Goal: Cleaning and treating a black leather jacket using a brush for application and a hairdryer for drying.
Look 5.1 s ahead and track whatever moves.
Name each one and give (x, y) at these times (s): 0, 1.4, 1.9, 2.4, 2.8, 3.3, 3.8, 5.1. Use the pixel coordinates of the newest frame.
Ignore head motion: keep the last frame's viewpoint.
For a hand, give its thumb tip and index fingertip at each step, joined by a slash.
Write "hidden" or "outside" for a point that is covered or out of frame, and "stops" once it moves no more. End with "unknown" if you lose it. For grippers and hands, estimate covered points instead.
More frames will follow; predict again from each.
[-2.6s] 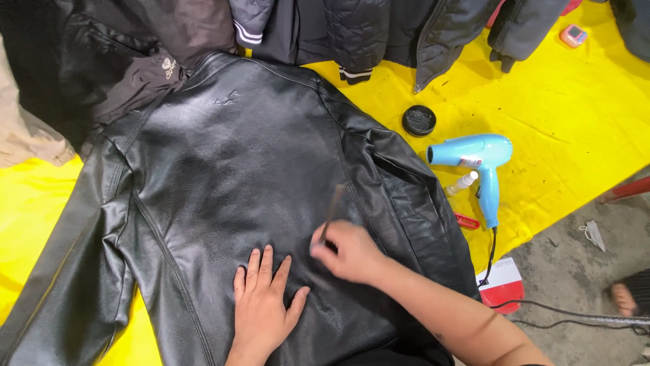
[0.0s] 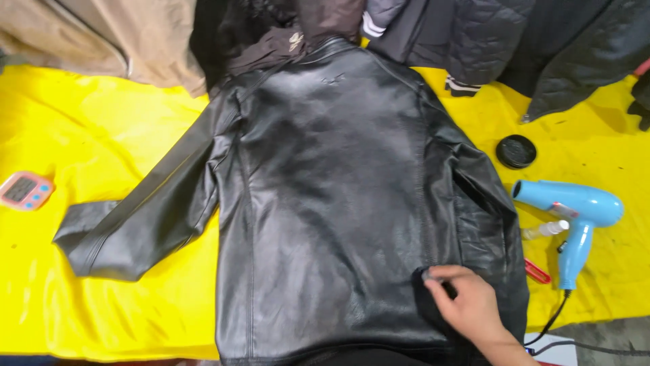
thin brown-handled brush: hidden (452, 269) (466, 281) (471, 286) (465, 283) (461, 298) (455, 314) hidden
open handwritten notebook: hidden (29, 275) (62, 265) (50, 266) (62, 266) (72, 263) (72, 263) hidden
left hand: (88, 290)/(75, 279) (78, 303)/(80, 289) (165, 296)/(155, 294) (170, 278)/(157, 257) (168, 279)/(152, 267) (193, 291)/(177, 282) (368, 309)/(364, 271) (375, 314)/(368, 271)
right hand: (429, 282)/(431, 274) (419, 280)/(422, 270) (421, 294)/(424, 285) (420, 295)/(422, 287) (425, 294)/(427, 284) (422, 314)/(423, 303) (416, 331)/(415, 320) (412, 344)/(417, 342)

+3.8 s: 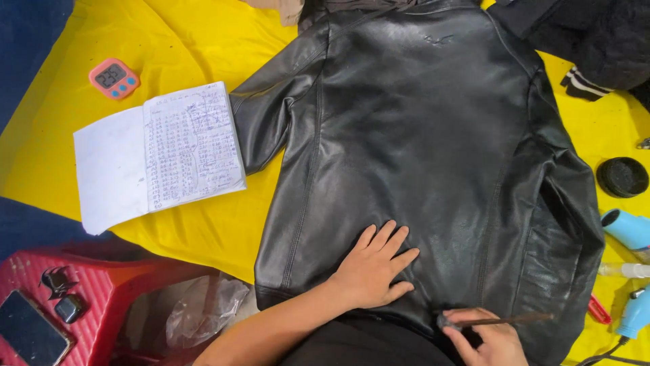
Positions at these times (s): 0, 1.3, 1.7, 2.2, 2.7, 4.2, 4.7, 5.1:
thin brown-handled brush: (498, 321) hidden (478, 307) (495, 286) (511, 277) (510, 246) (515, 251) (503, 252)
left hand: (411, 287)/(416, 250) (417, 294)/(420, 251) (419, 286)/(427, 249) (431, 269)/(447, 241) stops
right hand: (449, 323)/(451, 312) (441, 334)/(447, 333) (436, 319)/(443, 318) (442, 293)/(450, 297) (451, 278)/(451, 275) (457, 254)/(461, 249) (452, 256)/(457, 250) (450, 260)/(452, 255)

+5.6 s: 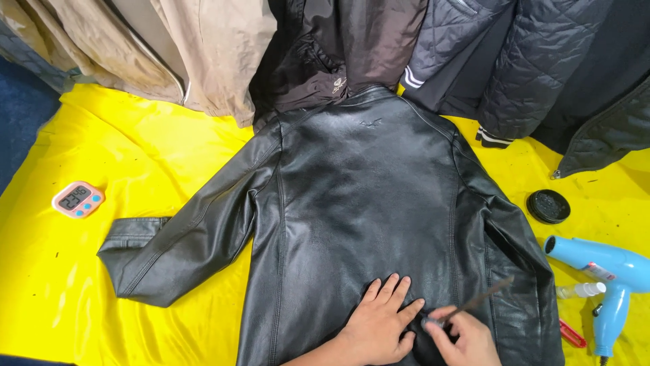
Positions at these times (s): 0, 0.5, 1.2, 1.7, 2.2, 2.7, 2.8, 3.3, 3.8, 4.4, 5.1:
thin brown-handled brush: (473, 301) (481, 297) (471, 308) (463, 313) (475, 299) (474, 303) (467, 314) (483, 300) (483, 294) (433, 300) (474, 285)
left hand: (415, 335)/(422, 300) (414, 335)/(422, 299) (416, 335)/(423, 301) (414, 335)/(422, 302) (413, 335)/(422, 301) (416, 336)/(421, 301) (415, 336)/(421, 302) (416, 336)/(420, 300) (409, 341)/(405, 296) stops
right hand: (430, 322)/(431, 314) (434, 314)/(435, 306) (429, 322)/(429, 313) (424, 329)/(427, 321) (433, 316)/(434, 307) (433, 316)/(434, 308) (432, 323)/(432, 315) (444, 315)/(448, 310) (437, 312)/(440, 308) (405, 320)/(408, 311) (435, 305)/(439, 302)

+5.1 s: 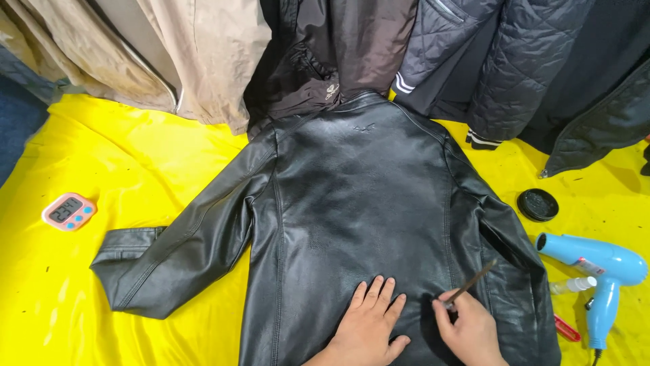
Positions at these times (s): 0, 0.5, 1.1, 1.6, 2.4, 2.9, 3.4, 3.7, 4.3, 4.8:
thin brown-handled brush: (470, 283) (475, 271) (444, 287) (446, 287) (468, 272) (461, 268) (442, 272) (482, 267) (458, 266) (432, 270)
left hand: (409, 339)/(403, 295) (409, 339)/(404, 295) (407, 338)/(402, 294) (405, 338)/(402, 294) (406, 337)/(401, 294) (410, 300)/(405, 274) (404, 288)/(410, 259) stops
right hand: (433, 304)/(437, 301) (434, 294)/(438, 293) (412, 302)/(414, 298) (414, 302)/(417, 300) (430, 291)/(433, 289) (427, 296)/(433, 289) (419, 291)/(422, 289) (444, 280)/(447, 278) (425, 283)/(430, 278) (415, 285)/(417, 282)

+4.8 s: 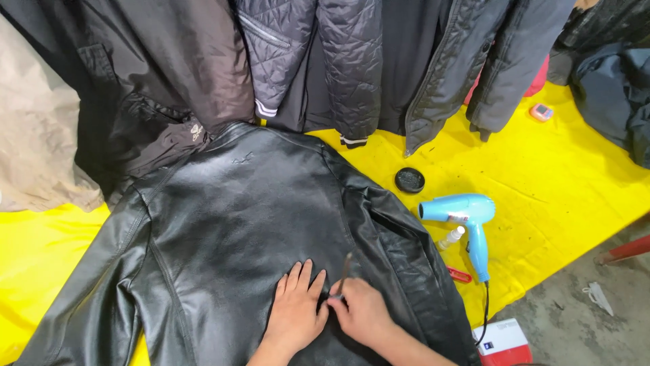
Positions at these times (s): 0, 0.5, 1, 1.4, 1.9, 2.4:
thin brown-handled brush: (343, 277) (349, 269) (336, 275) (357, 260) (343, 257) (330, 268)
left hand: (327, 304)/(323, 274) (324, 304)/(321, 274) (309, 305)/(300, 273) stops
right hand: (333, 299)/(335, 294) (329, 297)/(333, 292) (319, 300)/(324, 296) (330, 290)/(333, 285) (324, 289)/(328, 283) (319, 296)/(323, 292)

